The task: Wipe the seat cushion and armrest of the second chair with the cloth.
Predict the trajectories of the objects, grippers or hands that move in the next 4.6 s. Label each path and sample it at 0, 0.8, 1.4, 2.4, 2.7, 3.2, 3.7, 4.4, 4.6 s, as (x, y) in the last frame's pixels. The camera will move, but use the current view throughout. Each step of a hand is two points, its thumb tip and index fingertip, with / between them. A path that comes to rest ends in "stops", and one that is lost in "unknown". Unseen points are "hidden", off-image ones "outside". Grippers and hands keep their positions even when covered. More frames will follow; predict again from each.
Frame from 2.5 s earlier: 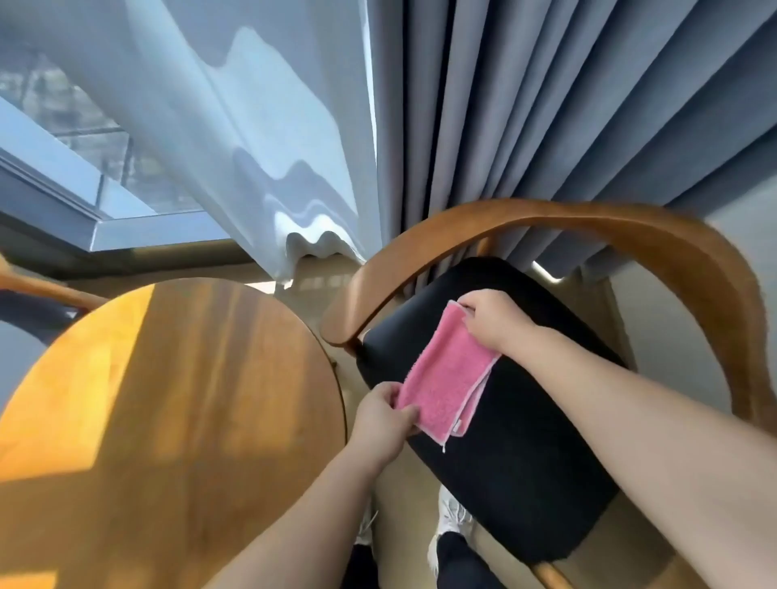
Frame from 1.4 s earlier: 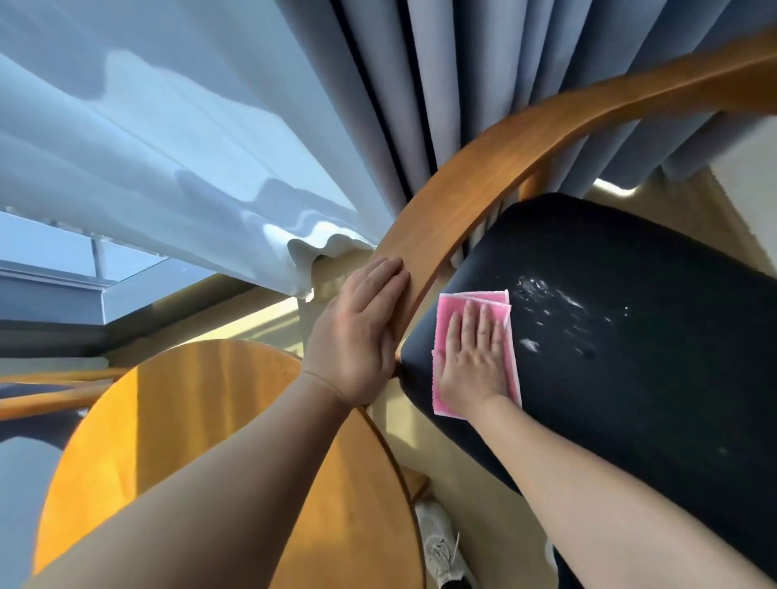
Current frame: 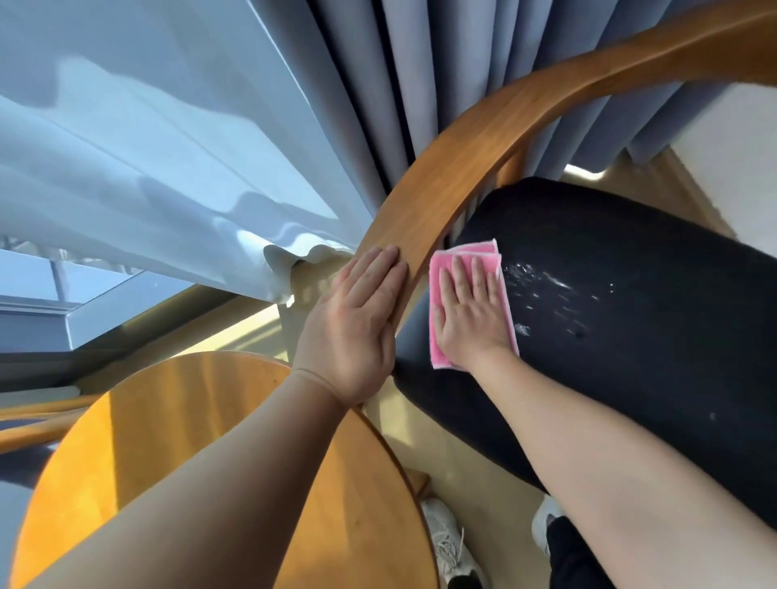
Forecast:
pink cleaning cloth: (471, 302) (491, 341) (504, 243) (546, 279) (552, 225) (585, 240) (559, 413) (624, 259) (637, 242)
left hand: (390, 302)/(402, 259) (449, 223)/(459, 177) (447, 225)/(459, 176) (446, 225)/(460, 175) (440, 227)/(459, 171) (442, 223)/(457, 174) (450, 226)/(461, 174) (445, 224)/(459, 174) (444, 223)/(458, 174)
right hand: (438, 302)/(452, 263) (450, 330)/(464, 294) (465, 230)/(474, 204) (508, 268)/(521, 233) (519, 201)/(532, 177) (555, 211)/(579, 187) (522, 397)/(548, 365) (593, 236)/(616, 206) (611, 214)/(632, 193)

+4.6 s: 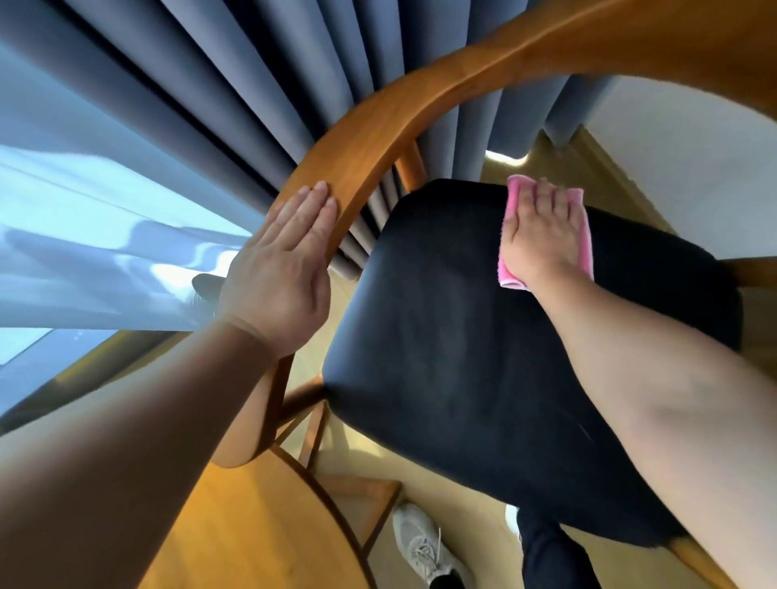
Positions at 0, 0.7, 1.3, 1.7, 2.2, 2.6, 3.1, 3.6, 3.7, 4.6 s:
pink cleaning cloth: (545, 233) (566, 378) (597, 352) (615, 256) (629, 333) (614, 452) (612, 452) (658, 314) (663, 293) (667, 481)
left hand: (322, 251)/(332, 197) (449, 407)/(483, 357) (451, 427)/(484, 367) (450, 424)/(484, 364) (451, 422)/(485, 365) (451, 419)/(486, 364) (479, 430)/(525, 378) stops
right hand: (515, 209)/(535, 184) (529, 365)/(550, 325) (558, 338)/(577, 297) (583, 226)/(595, 200) (598, 317)/(622, 281) (579, 431)/(606, 397) (576, 430)/(598, 395) (629, 291)/(662, 258) (636, 264)/(666, 232) (647, 455)/(682, 430)

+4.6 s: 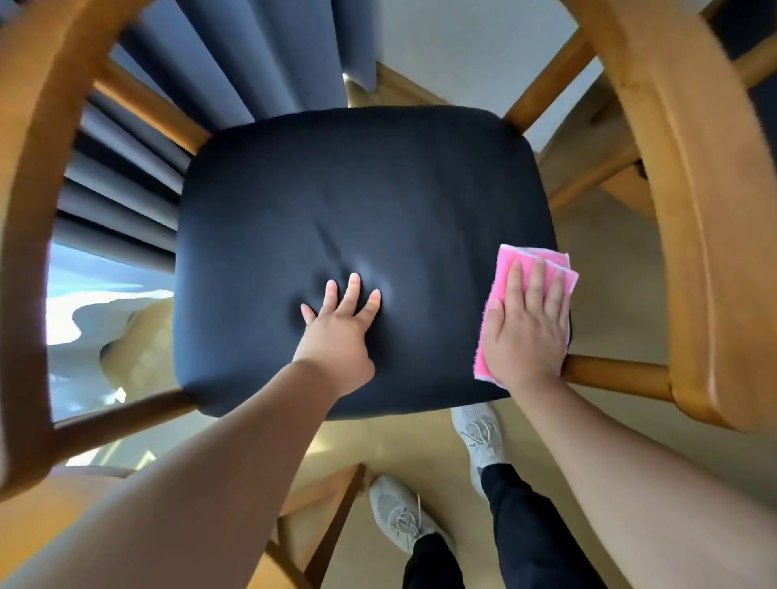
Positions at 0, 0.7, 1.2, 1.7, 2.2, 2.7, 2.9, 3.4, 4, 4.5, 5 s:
pink cleaning cloth: (526, 316) (421, 346) (274, 348) (340, 292) (484, 340) hidden hidden hidden outside outside outside
left hand: (352, 353)/(374, 286) (199, 492)/(228, 431) outside/(136, 514) (153, 537)/(171, 467) outside/(192, 546) unknown
right hand: (500, 300)/(522, 267) (384, 346)/(398, 302) (229, 366)/(225, 318) (302, 299)/(300, 253) (493, 338)/(455, 301) unknown

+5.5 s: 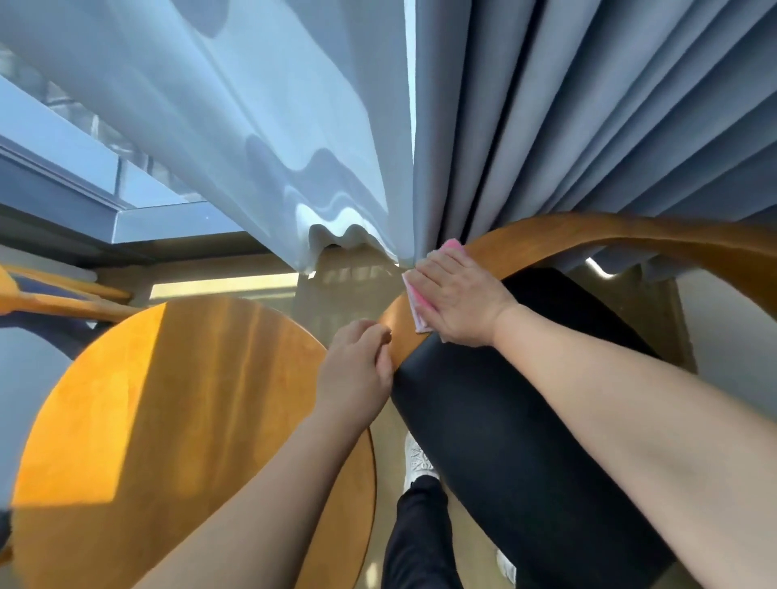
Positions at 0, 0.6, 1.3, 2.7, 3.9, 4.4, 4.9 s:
pink cleaning cloth: (431, 285) (458, 267) (586, 237) (614, 233) outside outside outside
left hand: (384, 346)/(388, 331) (438, 300)/(429, 275) (453, 306)/(430, 277) (560, 291)/(589, 221) (560, 291)/(587, 225) (738, 311)/outside (760, 320)/outside
right hand: (416, 301)/(417, 276) (447, 276)/(445, 254) (582, 232)/(595, 206) (617, 254)/(620, 203) outside outside outside

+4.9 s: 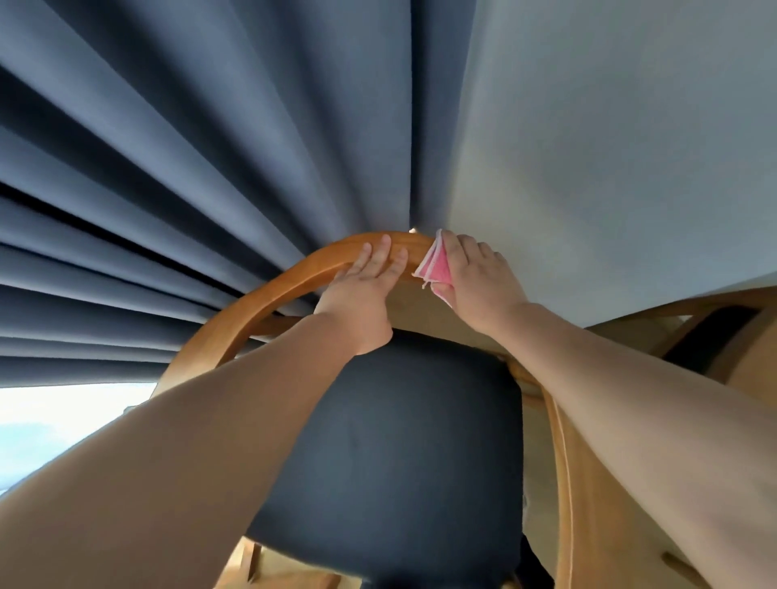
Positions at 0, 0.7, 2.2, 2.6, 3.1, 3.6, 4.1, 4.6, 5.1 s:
pink cleaning cloth: (436, 264) (520, 331) (574, 419) (590, 464) (590, 466) (594, 498) (594, 566) outside outside
left hand: (372, 311)/(401, 240) (372, 313)/(400, 241) (478, 393)/(548, 354) (485, 403)/(546, 357) (410, 583)/(421, 513) outside/(398, 529) (370, 583)/(399, 522) (376, 588)/(399, 527) outside/(366, 534)
right hand: (434, 286)/(447, 231) (517, 347)/(538, 310) (555, 434)/(613, 399) (560, 477)/(629, 445) (564, 477)/(619, 440) (564, 505)/(627, 476) (566, 570)/(638, 554) outside outside

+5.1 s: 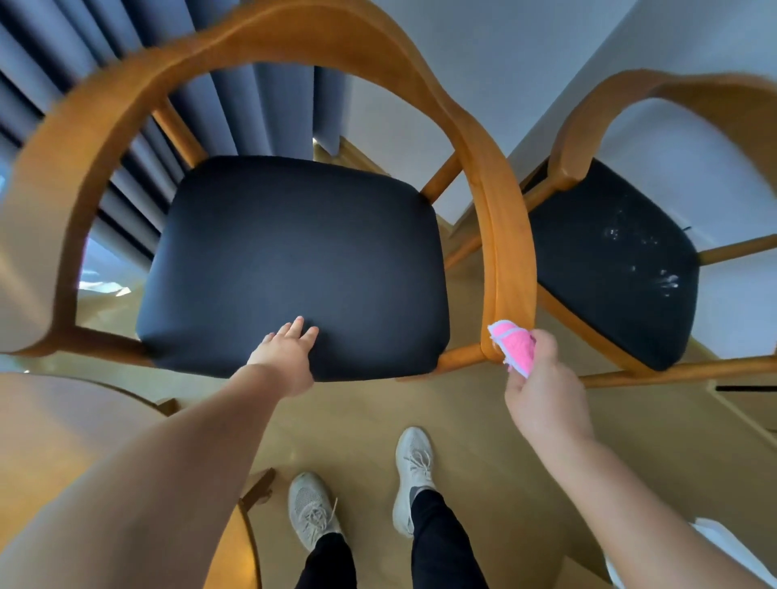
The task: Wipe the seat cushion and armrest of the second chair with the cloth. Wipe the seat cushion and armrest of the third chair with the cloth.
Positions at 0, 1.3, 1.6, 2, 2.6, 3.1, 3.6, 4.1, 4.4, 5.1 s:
pink cleaning cloth: (514, 346) (252, 63) (268, 48) (336, 53) (409, 93) (305, 56) (304, 62) (372, 111) (567, 134) outside
left hand: (297, 366)/(313, 321) (330, 296)/(297, 262) (329, 296)/(295, 263) (330, 295)/(295, 263) (330, 294)/(296, 262) (329, 294)/(296, 262) (327, 297)/(297, 264) (300, 66)/(348, 112) (617, 83)/(572, 43) outside
right hand: (512, 375)/(533, 335) (272, 69)/(236, 65) (301, 74)/(257, 64) (354, 87)/(319, 62) (417, 128)/(394, 96) (325, 91)/(283, 60) (337, 86)/(287, 68) (421, 122)/(370, 120) (593, 254)/(503, 134) unknown

